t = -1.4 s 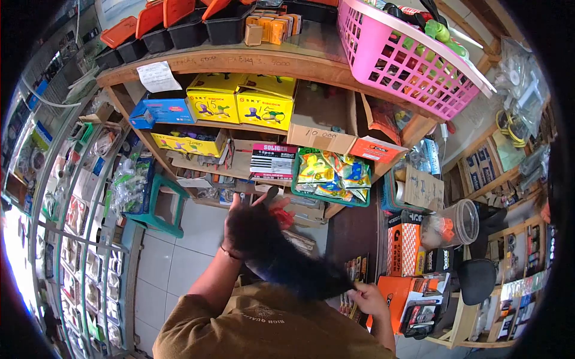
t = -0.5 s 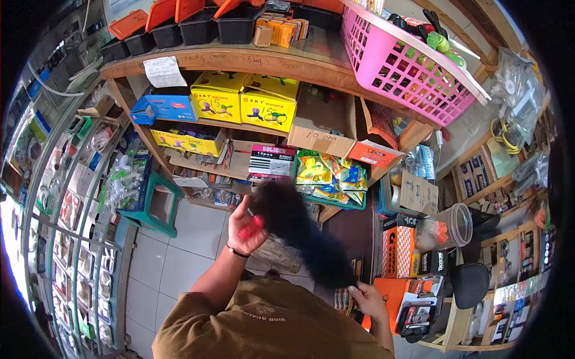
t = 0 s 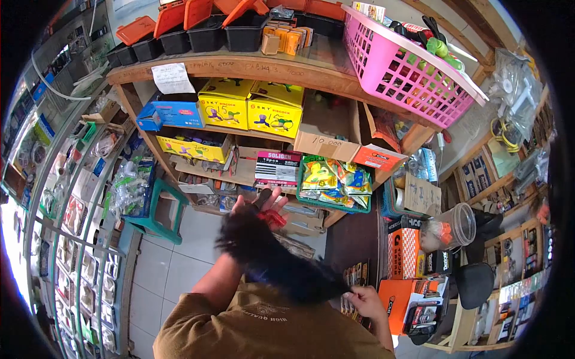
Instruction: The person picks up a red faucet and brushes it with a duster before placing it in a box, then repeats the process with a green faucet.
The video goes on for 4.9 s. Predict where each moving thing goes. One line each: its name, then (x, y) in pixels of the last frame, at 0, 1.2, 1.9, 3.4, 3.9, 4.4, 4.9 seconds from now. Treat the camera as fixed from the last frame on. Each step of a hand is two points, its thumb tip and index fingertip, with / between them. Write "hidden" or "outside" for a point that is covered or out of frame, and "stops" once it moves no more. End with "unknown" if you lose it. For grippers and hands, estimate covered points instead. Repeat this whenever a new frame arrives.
red faucet with black handle: (270, 216) (251, 220) (270, 217) (254, 225) (248, 233) (253, 229) (269, 218)
blue-black feather duster: (283, 264) (305, 228) (282, 263) (306, 233) (298, 241) (299, 240) (283, 269)

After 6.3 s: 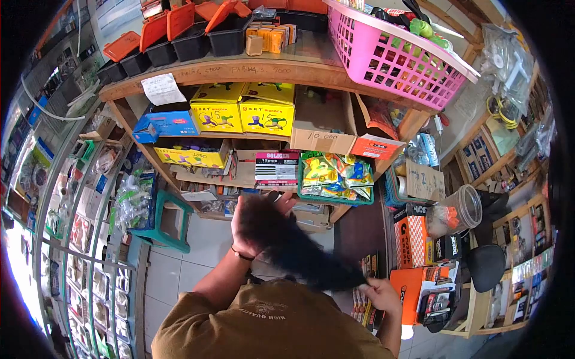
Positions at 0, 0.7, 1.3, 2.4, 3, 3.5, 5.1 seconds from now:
red faucet with black handle: hidden hidden (253, 249) (199, 223) (202, 232) hidden (221, 228)
blue-black feather duster: (295, 250) (273, 201) (277, 191) (245, 240) (256, 243) (244, 259) (239, 279)
left hand: (240, 196)/(277, 191) (294, 254)/(282, 241) (216, 234)/(242, 216) (183, 203)/(209, 199) (183, 209)/(214, 208) (187, 210)/(211, 209) (200, 211)/(225, 200)
right hand: (361, 285)/(367, 292) (288, 270)/(288, 258) (263, 259)/(269, 256) (271, 308)/(278, 313) (284, 311)/(286, 310) (286, 312)/(290, 311) (289, 314)/(295, 317)

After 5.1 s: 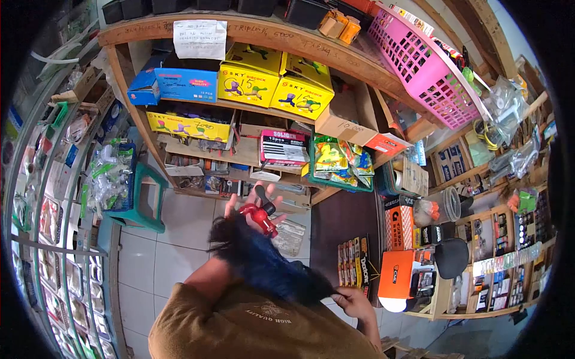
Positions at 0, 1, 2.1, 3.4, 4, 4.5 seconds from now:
red faucet with black handle: (260, 214) hidden (245, 211) (238, 217) stops
blue-black feather duster: (271, 267) (272, 243) (266, 257) (262, 265) (292, 223) (264, 265)
left hand: (234, 194)/(262, 182) (222, 201)/(248, 187) (208, 193)/(244, 180) (206, 196)/(237, 182) (211, 194)/(242, 182) (211, 195)/(242, 182)
right hand: (332, 295)/(335, 297) (325, 289)/(328, 291) (325, 285)/(328, 290) (323, 289)/(324, 291) (333, 283)/(339, 291) (327, 290)/(330, 293)

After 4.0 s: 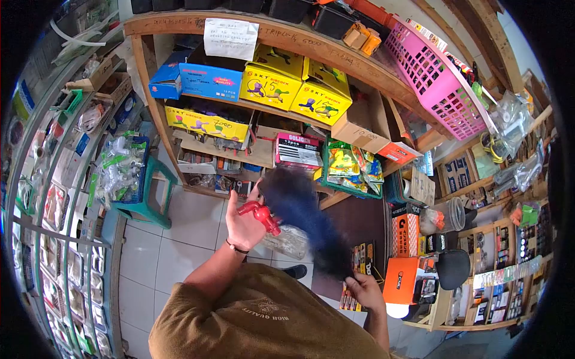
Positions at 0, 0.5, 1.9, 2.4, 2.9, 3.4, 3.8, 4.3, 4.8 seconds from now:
red faucet with black handle: (261, 214) (261, 213) (251, 215) (257, 217) (257, 217) (257, 217) (256, 217) (255, 216) (241, 215)
blue-black feather duster: (307, 223) (277, 263) (298, 228) (307, 223) (288, 241) (289, 238) (303, 225) (303, 221) (288, 231)

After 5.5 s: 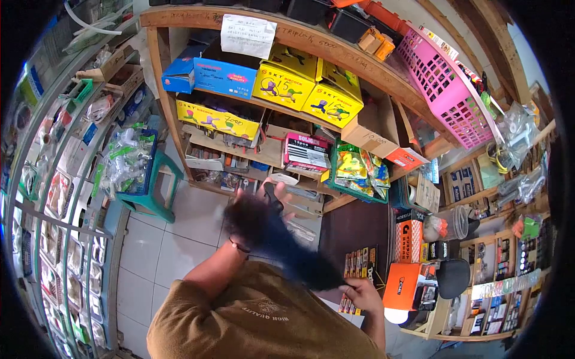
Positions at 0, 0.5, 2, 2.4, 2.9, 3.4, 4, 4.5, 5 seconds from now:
red faucet with black handle: (270, 199) (261, 214) (270, 209) (267, 213) (261, 214) (261, 217) (274, 220) stops
blue-black feather duster: (284, 249) (308, 221) (289, 254) (319, 215) (306, 227) (302, 235) (316, 229) (288, 276) (285, 267)
left hand: (237, 190)/(270, 180) (234, 188)/(266, 177) (240, 188)/(272, 178) (237, 190)/(270, 178) (241, 190)/(274, 179) (241, 193)/(273, 183) (249, 195)/(280, 185) (247, 196)/(281, 186) (242, 193)/(276, 182)
right hand: (342, 284)/(349, 288) (349, 279)/(350, 279) (349, 283)/(355, 285) (350, 279)/(356, 282) (349, 282)/(353, 283) (349, 284)/(353, 288) (350, 290)/(354, 292) stops

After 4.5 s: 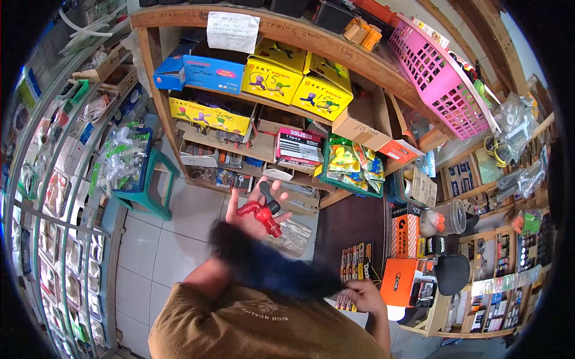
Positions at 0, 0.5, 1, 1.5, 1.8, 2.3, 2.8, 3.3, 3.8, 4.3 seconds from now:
red faucet with black handle: (262, 213) (259, 210) (256, 209) (254, 208) (254, 208) (254, 207) (255, 201) (256, 195) (256, 195) (254, 201)
blue-black feather duster: (277, 270) (274, 261) (290, 226) (304, 214) (287, 228) (299, 215) (288, 228) (280, 245) (277, 240) (299, 208)
left hand: (232, 188)/(266, 178) (228, 185)/(261, 174) (227, 186)/(259, 177) (228, 184)/(257, 174) (225, 186)/(255, 174) (231, 182)/(261, 172) (224, 180)/(256, 169) stops
right hand: (341, 290)/(348, 292) (343, 287)/(349, 287) (343, 279)/(347, 284) (343, 279)/(345, 280) (344, 277)/(348, 280) (338, 278)/(342, 280) (343, 275)/(345, 277) (341, 274)/(346, 279) (341, 271)/(345, 273) (340, 268)/(342, 269)

